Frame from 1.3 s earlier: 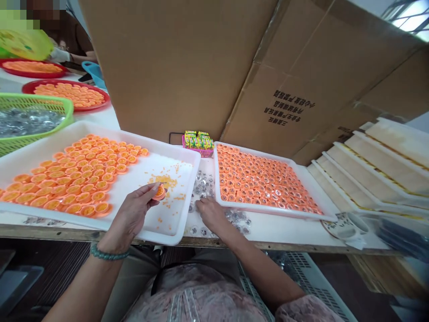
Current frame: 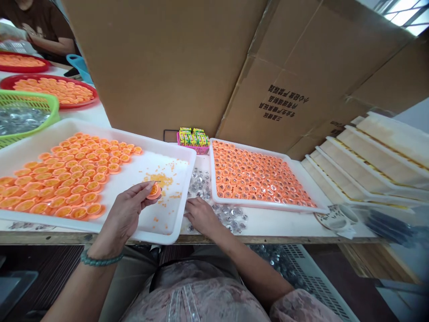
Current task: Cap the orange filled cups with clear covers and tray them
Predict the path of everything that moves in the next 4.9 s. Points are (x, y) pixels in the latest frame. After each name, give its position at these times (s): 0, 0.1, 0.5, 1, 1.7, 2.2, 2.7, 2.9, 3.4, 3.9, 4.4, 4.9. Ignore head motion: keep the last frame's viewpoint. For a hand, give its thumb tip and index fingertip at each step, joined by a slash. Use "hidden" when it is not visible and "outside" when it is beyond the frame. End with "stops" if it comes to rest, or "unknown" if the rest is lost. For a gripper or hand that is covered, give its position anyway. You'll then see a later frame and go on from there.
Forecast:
clear round cover: hidden hidden hidden hidden hidden (198, 199) (166, 190) (160, 187) (154, 186) stops
small wooden stick: hidden hidden (203, 207) hidden hidden (196, 202) (166, 183) (162, 182) (162, 182) (158, 185) (160, 184) (160, 187)
right hand: (187, 213)/(186, 210) (187, 213)/(188, 213) (203, 210)/(197, 204) (194, 218)/(191, 216) (186, 214)/(186, 216) (198, 203)/(197, 198) (165, 185)/(165, 185) (159, 183)/(161, 183) (157, 182)/(160, 183) (157, 185)/(156, 186) (155, 195)/(157, 182) (156, 190)/(152, 182)

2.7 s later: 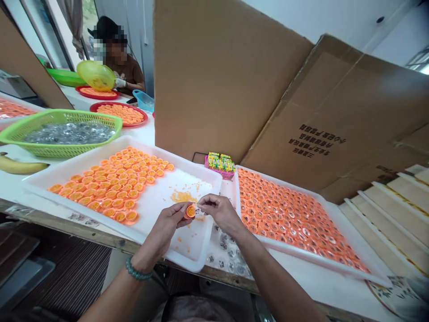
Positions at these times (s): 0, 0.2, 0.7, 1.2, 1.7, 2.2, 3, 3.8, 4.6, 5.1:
clear round cover: (199, 211) (194, 207) (189, 205) (187, 208) (187, 205) (186, 205) (185, 206) stops
small wooden stick: (199, 205) (196, 203) (195, 202) (192, 205) (194, 204) (194, 208) hidden (195, 213) (192, 211) (196, 215)
right hand: (199, 206)/(197, 206) (193, 203)/(194, 204) (192, 202)/(193, 203) (191, 204)/(190, 206) (188, 214)/(192, 202) (190, 210)/(187, 201) (189, 214)/(185, 202) (191, 216)/(187, 201) (193, 214)/(190, 205) (191, 215)/(189, 207)

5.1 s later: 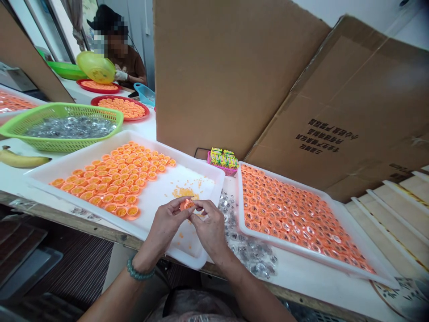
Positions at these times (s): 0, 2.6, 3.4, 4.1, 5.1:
orange filled cup: (172, 163) (172, 163) (176, 169) (186, 209) (186, 205)
small wooden stick: (198, 212) (255, 158) (195, 210) hidden hidden
right hand: (193, 211)/(191, 204) (252, 158)/(249, 158) (175, 170)/(174, 168) (194, 210)/(187, 212) (193, 210)/(185, 206)

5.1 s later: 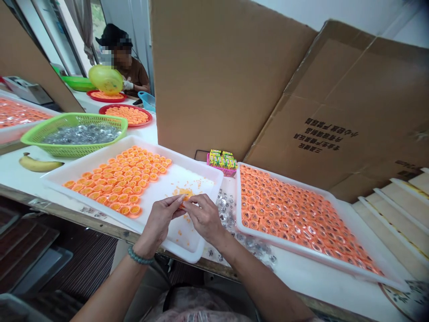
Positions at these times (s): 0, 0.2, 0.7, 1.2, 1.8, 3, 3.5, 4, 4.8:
orange filled cup: (184, 203) (184, 202) (188, 202) (192, 211) (190, 210) (185, 206) (185, 204) (188, 204) (188, 207)
left hand: (185, 197)/(187, 197) (185, 197)/(187, 198) (187, 200)/(187, 196) (196, 208)/(195, 202) (193, 207)/(190, 201) (192, 203)/(188, 198) (193, 205)/(188, 199) (188, 199)/(187, 198) (191, 201)/(194, 200)
right hand: (190, 207)/(181, 203) (189, 207)/(185, 208) (188, 208)/(187, 199) (225, 228)/(219, 226) (215, 248)/(213, 250) unknown

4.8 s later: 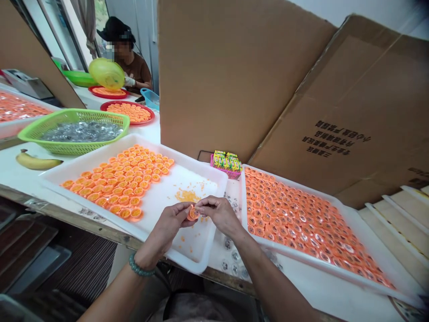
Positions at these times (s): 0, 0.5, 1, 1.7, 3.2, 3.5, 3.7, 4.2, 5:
orange filled cup: (192, 214) (193, 214) (192, 214) (209, 223) hidden hidden hidden hidden hidden
orange filled cup: (156, 178) (156, 178) (156, 178) (156, 178) (156, 178) (159, 181) (161, 184) (177, 199) (191, 213)
clear round cover: (193, 213) (193, 213) (192, 213) (209, 223) hidden hidden hidden hidden hidden
small wooden stick: hidden hidden hidden hidden (203, 221) (196, 218) (190, 210) (191, 205) (208, 221)
left hand: (196, 207)/(199, 206) (195, 207)/(199, 206) (199, 216)/(198, 205) unknown
right hand: (197, 208)/(195, 207) (196, 207)/(193, 206) (195, 209)/(195, 208) (211, 224)/(209, 214) (172, 177)/(168, 174) unknown

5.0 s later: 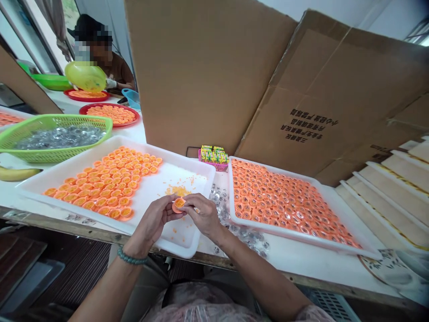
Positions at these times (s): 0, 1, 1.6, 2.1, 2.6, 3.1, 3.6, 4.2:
right hand: (183, 207)/(181, 208) (213, 221)/(211, 225) (196, 206)/(190, 203) (195, 206)/(190, 205) (214, 224)/(214, 226) (210, 232)/(211, 228) (217, 229)/(218, 223) (214, 228)/(210, 231)

